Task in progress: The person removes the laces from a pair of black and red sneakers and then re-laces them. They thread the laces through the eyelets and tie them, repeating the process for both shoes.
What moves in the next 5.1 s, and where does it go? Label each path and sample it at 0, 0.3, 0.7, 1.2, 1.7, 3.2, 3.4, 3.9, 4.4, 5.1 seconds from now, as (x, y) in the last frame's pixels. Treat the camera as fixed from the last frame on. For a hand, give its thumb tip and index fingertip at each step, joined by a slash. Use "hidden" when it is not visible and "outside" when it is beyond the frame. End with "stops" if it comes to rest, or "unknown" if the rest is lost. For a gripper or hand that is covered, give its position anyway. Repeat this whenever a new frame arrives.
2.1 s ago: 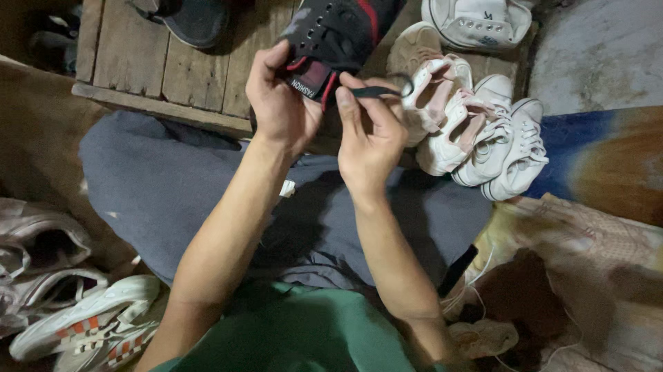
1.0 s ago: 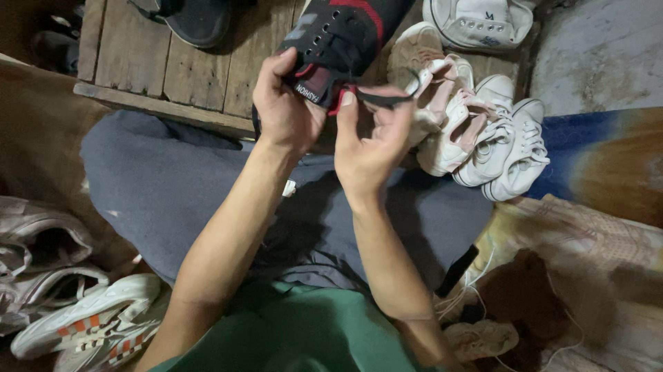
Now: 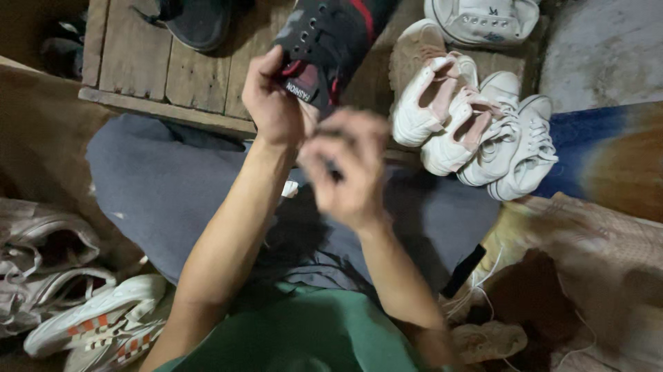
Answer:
black and red sneaker: (327, 45) (335, 49) (347, 48) (333, 57) (336, 74) (341, 64) (335, 68) (335, 62) (346, 39) (342, 36)
black shoelace: (325, 103) (312, 159) (325, 75) (332, 79) (337, 73) (327, 88) (334, 88) (332, 77) (338, 52) (339, 65)
left hand: (271, 43)/(304, 29) (272, 59)/(308, 37) (287, 85)/(315, 84) (305, 107)/(335, 75) (317, 105)/(332, 88) (330, 108)/(335, 102) (333, 116)/(340, 111) (333, 107)/(341, 92) (322, 78)/(336, 75) (324, 70)/(338, 75)
right hand: (308, 153)/(315, 149) (296, 211)/(297, 201) (321, 114)/(321, 92) (331, 57)/(332, 48) outside (340, 87)/(331, 78) (346, 89)/(338, 82) (328, 103)/(321, 78) (327, 87)/(333, 74) (326, 61)/(334, 61)

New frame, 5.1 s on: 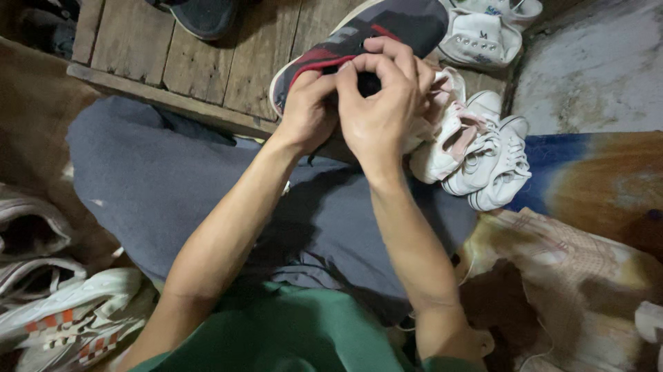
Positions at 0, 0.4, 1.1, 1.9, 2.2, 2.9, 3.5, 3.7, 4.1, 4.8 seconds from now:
black and red sneaker: (357, 46) (365, 51) (367, 56) (355, 54) (353, 54) (360, 62) (353, 60) (329, 46) (320, 47) (333, 47)
black shoelace: (357, 72) (340, 118) (316, 155) (335, 116) (329, 120) (296, 122) (339, 126) (333, 136) (347, 118) (352, 99)
left hand: (337, 76)/(350, 82) (296, 65)/(338, 50) (303, 60)/(338, 49) (289, 77)/(327, 64) (282, 84)/(314, 88) (299, 78)/(320, 70) (284, 50)/(334, 42) (264, 31)/(316, 17) (257, 26)/(316, 15) (269, 26)/(331, 15)
right hand: (346, 68)/(353, 68) (322, 166)/(330, 163) (317, 238)/(321, 229) (344, 138)/(340, 136) (336, 133)/(342, 138) (222, 156)/(217, 135) (339, 146)/(342, 146) (350, 173)/(357, 170) (390, 140)/(385, 163) (368, 126)/(348, 127)

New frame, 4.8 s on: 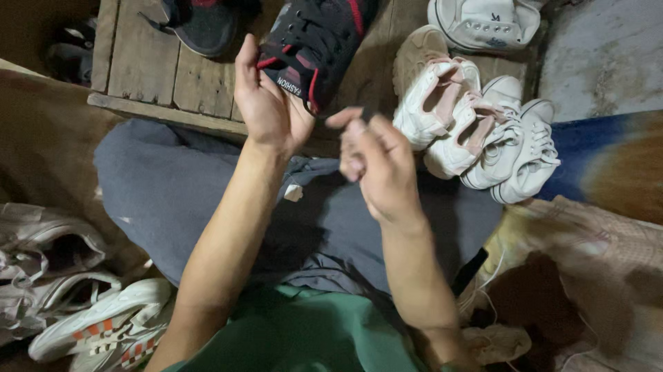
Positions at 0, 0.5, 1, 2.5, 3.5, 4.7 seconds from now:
black and red sneaker: (314, 45) (331, 45) (335, 50) (337, 55) (335, 57) (333, 85)
black shoelace: (337, 98) (376, 110) (370, 108) (365, 121) (313, 159) (330, 101)
left hand: (245, 33)/(307, 13) (255, 38)/(314, 16) (303, 94)/(308, 77) (325, 90)/(322, 75) (275, 81)/(309, 47) (303, 126)/(337, 81)
right hand: (356, 125)/(336, 128) (361, 109)/(373, 96) (342, 106)/(361, 99) (348, 117)/(366, 125) (303, 243)/(305, 237) (293, 14)/(306, 32)

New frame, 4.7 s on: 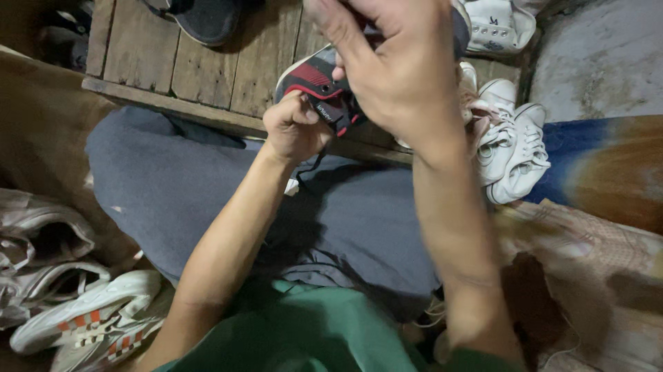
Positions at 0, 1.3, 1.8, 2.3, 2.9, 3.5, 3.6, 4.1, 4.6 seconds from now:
black and red sneaker: (337, 77) (347, 65) (352, 53) (363, 35) (354, 30) (367, 42) (364, 42) (373, 36) (332, 54)
black shoelace: (342, 88) (341, 109) (329, 118) (332, 125) (338, 72) (321, 120) (325, 125) (344, 78) (330, 58)
left hand: (306, 118)/(341, 74) (319, 100)/(340, 93) (314, 79)/(335, 75) (305, 66)/(330, 53) (308, 61)/(324, 58) (296, 60)/(314, 56) (294, 67)/(320, 55) (315, 67)/(343, 59) (346, 99)/(334, 93)
right hand: outside/(321, 17) (342, 97)/(333, 80) (339, 85)/(328, 67) (329, 62)/(330, 52) (320, 73)/(328, 51) (321, 189)/(328, 181) (328, 195)/(336, 190) (338, 132)/(390, 87) (322, 101)/(358, 50)

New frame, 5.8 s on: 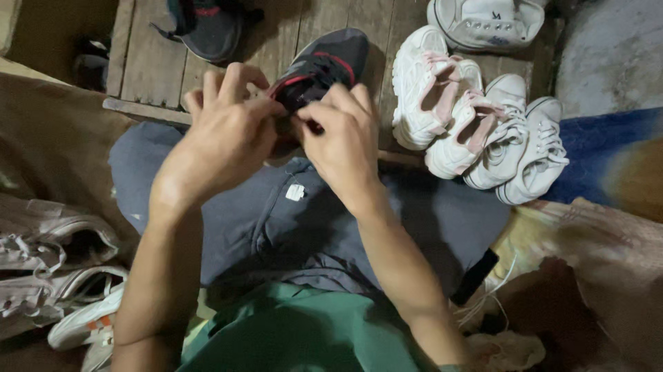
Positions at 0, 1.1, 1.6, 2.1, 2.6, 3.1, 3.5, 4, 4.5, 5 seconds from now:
black and red sneaker: (313, 81) (304, 87) (299, 87) (293, 82) (266, 80) (255, 121) outside outside outside outside
black and red sneaker: (206, 27) (206, 27) (206, 27) (206, 27) (206, 27) (206, 27) outside outside outside outside
black shoelace: (309, 88) (304, 90) (301, 78) (294, 79) (276, 73) (248, 110) outside outside outside outside
black shoelace: (168, 34) (168, 34) (168, 34) (168, 34) (168, 34) (168, 34) (102, 10) (110, 14) (119, 17) (137, 29)
left hand: (267, 132)/(275, 114) (290, 95)/(293, 78) (290, 105)/(288, 100) (287, 115)/(274, 117) (290, 142)/(240, 48) (262, 133)/(279, 87) outside (165, 11)/outside (159, 22)/outside (175, 31)/outside
right hand: (300, 123)/(302, 114) (302, 121)/(312, 100) (319, 95)/(321, 81) (302, 123)/(301, 113) (288, 86)/(323, 24) (314, 149)/(316, 48) (276, 42)/(312, 6) outside outside outside

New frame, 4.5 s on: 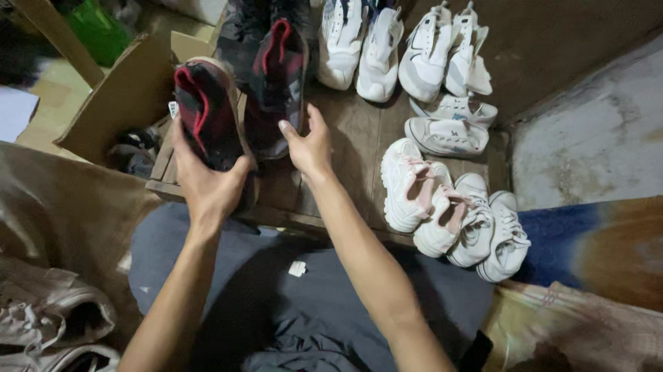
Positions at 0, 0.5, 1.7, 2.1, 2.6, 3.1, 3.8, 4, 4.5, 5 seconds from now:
black and red sneaker: (278, 88) (269, 77) (305, 147) (305, 147) (305, 147) (305, 147) (300, 137) (344, 160) (404, 192) (375, 201)
black and red sneaker: (211, 119) (227, 124) (370, 196) (370, 196) (370, 196) (370, 196) (370, 196) (370, 196) (357, 189) (339, 191)
black shoelace: (277, 101) (271, 97) (303, 136) (303, 136) (303, 136) (303, 136) (296, 124) (342, 143) (403, 192) (375, 208)
black shoelace: (218, 153) (229, 161) (344, 183) (367, 221) (437, 253) (369, 221) (394, 218) (395, 216) (407, 234) (418, 252)
left hand: (242, 156)/(174, 111) (254, 162)/(187, 114) (331, 192)/(329, 194) (335, 206)/(333, 198) (334, 205)/(332, 202) (359, 220)/(358, 203) (269, 134)/(264, 127) (311, 162)/(301, 148) (352, 205)/(337, 172) (313, 202)/(309, 181)
right hand: (282, 123)/(307, 101) (265, 118)/(288, 95) (362, 212)/(364, 199) (375, 220)/(376, 219) (544, 276)/(556, 254) (375, 223)/(375, 227) (386, 215)/(383, 212) (398, 210)/(384, 212) (418, 226)/(408, 219) (409, 239)/(410, 245)

